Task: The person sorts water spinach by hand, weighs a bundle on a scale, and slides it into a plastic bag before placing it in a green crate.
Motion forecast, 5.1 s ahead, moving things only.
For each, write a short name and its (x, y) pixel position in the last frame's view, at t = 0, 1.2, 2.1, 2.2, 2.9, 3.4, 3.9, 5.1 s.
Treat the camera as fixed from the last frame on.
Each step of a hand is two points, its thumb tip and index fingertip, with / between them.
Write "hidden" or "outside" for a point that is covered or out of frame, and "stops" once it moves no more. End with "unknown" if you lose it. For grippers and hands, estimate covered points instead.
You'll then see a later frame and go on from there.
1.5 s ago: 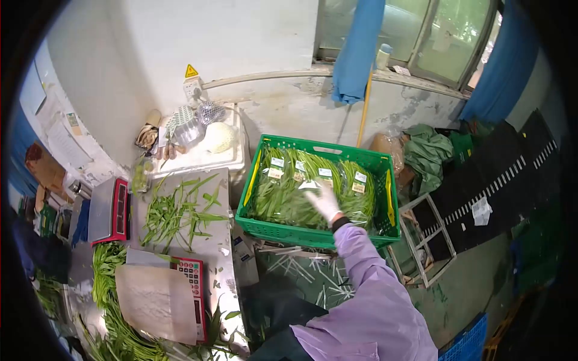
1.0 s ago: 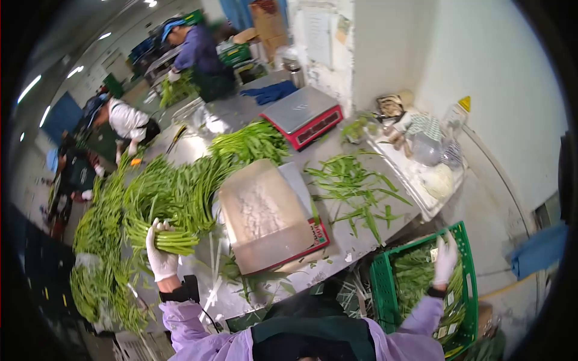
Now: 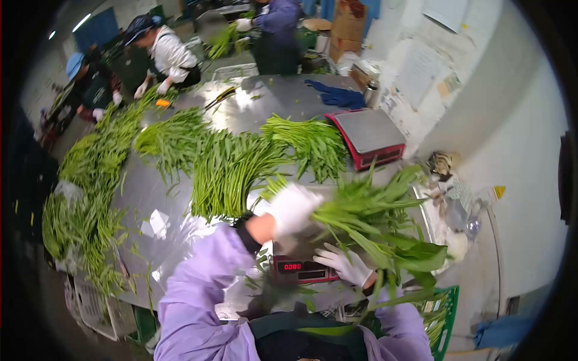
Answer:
large bunch of water spinach: (361, 212) (344, 225) stops
handful of water spinach: hidden hidden (234, 163) (234, 163) (247, 168) (246, 126) (224, 180) (352, 235)
left hand: (303, 216)/(315, 203) (204, 261)/(199, 248) (190, 182)/(190, 181) (203, 181)/(197, 177) (236, 202)/(239, 193) (224, 195)/(230, 187) (226, 200)/(236, 202) (306, 270)/(324, 229)
right hand: (334, 266)/(320, 256) (365, 238)/(368, 221) (241, 190)/(247, 192) (234, 189)/(238, 189) (249, 190)/(251, 188) (233, 180)/(240, 174) (227, 247)/(238, 217) (342, 274)/(345, 262)

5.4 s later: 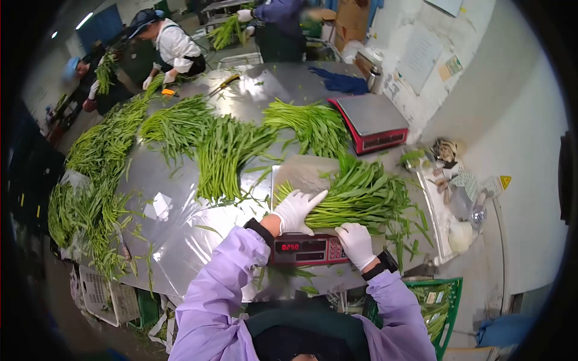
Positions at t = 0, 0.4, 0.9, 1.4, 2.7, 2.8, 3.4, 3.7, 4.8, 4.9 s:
small handful of water spinach: hidden hidden (232, 149) (236, 150) (276, 107) (327, 106) (345, 188) hidden hidden hidden
left hand: (311, 233)/(326, 188) (305, 230)/(319, 190) (238, 178)/(236, 175) (244, 179)/(225, 174) (276, 144)/(272, 134) (300, 166)/(299, 147) (275, 197)/(278, 181) (254, 164)/(251, 146) (219, 182)/(212, 184) (214, 177)/(212, 179)
right hand: (340, 238)/(338, 229) (343, 239)/(337, 236) (335, 238)/(335, 230) (335, 232)/(335, 227) (337, 229)/(337, 225) (338, 229)/(338, 225) (353, 245)/(353, 241) (359, 251)/(361, 245) (336, 248)/(336, 244) (337, 246)/(336, 243)

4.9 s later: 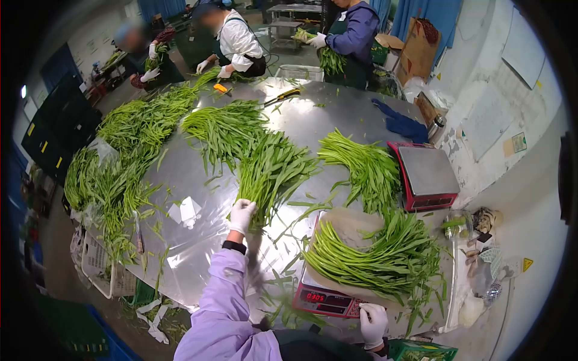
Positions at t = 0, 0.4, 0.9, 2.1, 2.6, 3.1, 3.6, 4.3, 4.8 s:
large bunch of water spinach: (379, 262) (379, 262) (379, 262) (386, 259) (383, 264) (371, 270) (376, 263) (275, 306) (266, 325)
translucent beige plastic sheet: (350, 244) (350, 244) (350, 244) (350, 244) (365, 250) (366, 261) (375, 262) (272, 317) (262, 334)
few water spinach stalks: (253, 176) (260, 162) (281, 141) (386, 257) hidden hidden hidden hidden hidden
left hand: (253, 202)/(251, 204) (250, 183)/(257, 184) (278, 187)/(284, 178) (374, 286)/(373, 261) (377, 220)/(375, 206) (358, 293)/(373, 250) (355, 282)/(368, 252) (217, 294)/(212, 290) (211, 295)/(209, 289)
right hand: (362, 310)/(363, 307) (365, 310)/(365, 307) (364, 319)/(365, 316) (372, 299)/(381, 273) (377, 292)/(387, 263) (378, 286)/(394, 277) (392, 289)/(398, 268) (300, 352)/(312, 338) outside/(296, 358)

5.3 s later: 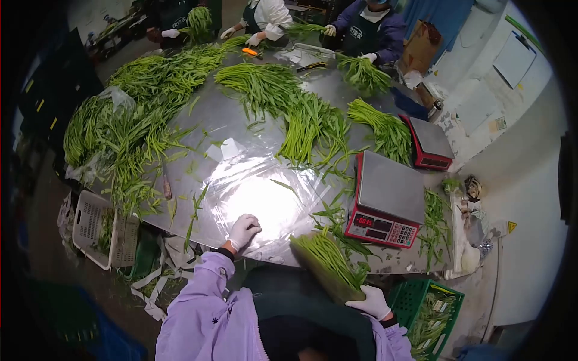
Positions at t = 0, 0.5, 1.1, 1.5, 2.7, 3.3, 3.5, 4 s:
large bunch of water spinach: (330, 262) (342, 260) (346, 260) (336, 259) (302, 254) (300, 247) (305, 246) (291, 239)
translucent beige plastic sheet: (327, 273) (339, 272) (343, 270) (333, 269) (301, 268) (299, 262) (304, 261) (291, 253)
left hand: (260, 235)/(257, 226) (261, 234)/(260, 224) (260, 232)/(263, 223) (256, 229)/(257, 222) (252, 206)/(258, 202) (255, 209)/(259, 206) (252, 208)/(254, 202) (253, 218)/(256, 211)
right hand: (346, 304)/(361, 294) (359, 301)/(371, 290) (361, 301)/(374, 291) (356, 301)/(371, 291) (329, 290)/(345, 278) (335, 289)/(348, 275) (330, 286)/(345, 275) (320, 278)/(334, 264)

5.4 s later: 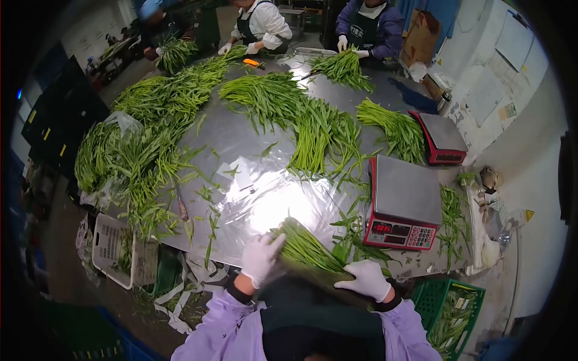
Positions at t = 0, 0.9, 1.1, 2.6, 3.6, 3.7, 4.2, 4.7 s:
large bunch of water spinach: (312, 253) (341, 178) (346, 169) (342, 201) (321, 215) (324, 221) (328, 195) (326, 187)
translucent beige plastic sheet: (312, 269) (331, 184) (342, 177) (336, 197) (324, 192) (393, 105) (405, 199) (402, 198)
clear plastic bag: (275, 212) (301, 185) (306, 134) (325, 210) (317, 208) (330, 198) (333, 180) (335, 167)
thin white adhesive backing strip: hidden (203, 132) hidden hidden (324, 188) (345, 168) (343, 124) (315, 70)
left hand: (275, 247)/(283, 235) (327, 264)/(313, 220) (321, 230)/(293, 178) (278, 222)/(328, 211) (296, 226)/(287, 192) (297, 215)/(294, 192) (292, 185)/(300, 184) (259, 145)/(267, 157)
right hand: (336, 288)/(347, 275) (330, 264)/(340, 256) (324, 256)/(335, 253) (323, 271)/(324, 238) (391, 189)/(375, 175) (517, 110)/(508, 85) (426, 216)/(426, 196) (373, 132)/(366, 134)

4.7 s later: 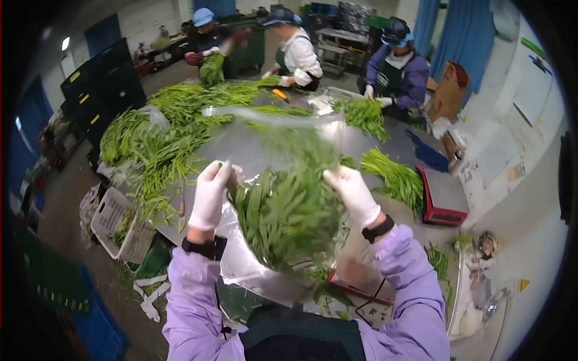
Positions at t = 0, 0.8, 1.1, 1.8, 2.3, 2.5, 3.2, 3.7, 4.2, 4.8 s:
large bunch of water spinach: (287, 217) (273, 247) (275, 254) (275, 253) (273, 246) (275, 245) (277, 255) stops
clear plastic bag: (284, 199) (272, 259) (273, 265) (275, 263) (272, 260) (272, 259) (279, 263) (278, 269) (278, 270) (275, 265)
thin white adhesive backing strip: (271, 117) (258, 318) (255, 320) (252, 321) (251, 321) (251, 321) (269, 324) (275, 323) (268, 327) hidden
left hand: (227, 167)/(232, 177) (232, 295)/(238, 299) (250, 308)/(251, 315) (256, 311)/(257, 301) (248, 297)/(245, 293) (242, 264)/(247, 257) (241, 274)/(247, 266) (246, 309)/(245, 316) (237, 307)/(235, 314) (230, 298)/(238, 286)
right hand: (329, 176)/(326, 177) (301, 308)/(299, 305) (274, 327)/(276, 326) (277, 300)/(275, 292) (270, 268)/(272, 266) (270, 265)/(271, 266) (278, 331)/(281, 330) (239, 322)/(241, 322) (255, 338)/(260, 336) (296, 318)/(290, 304)

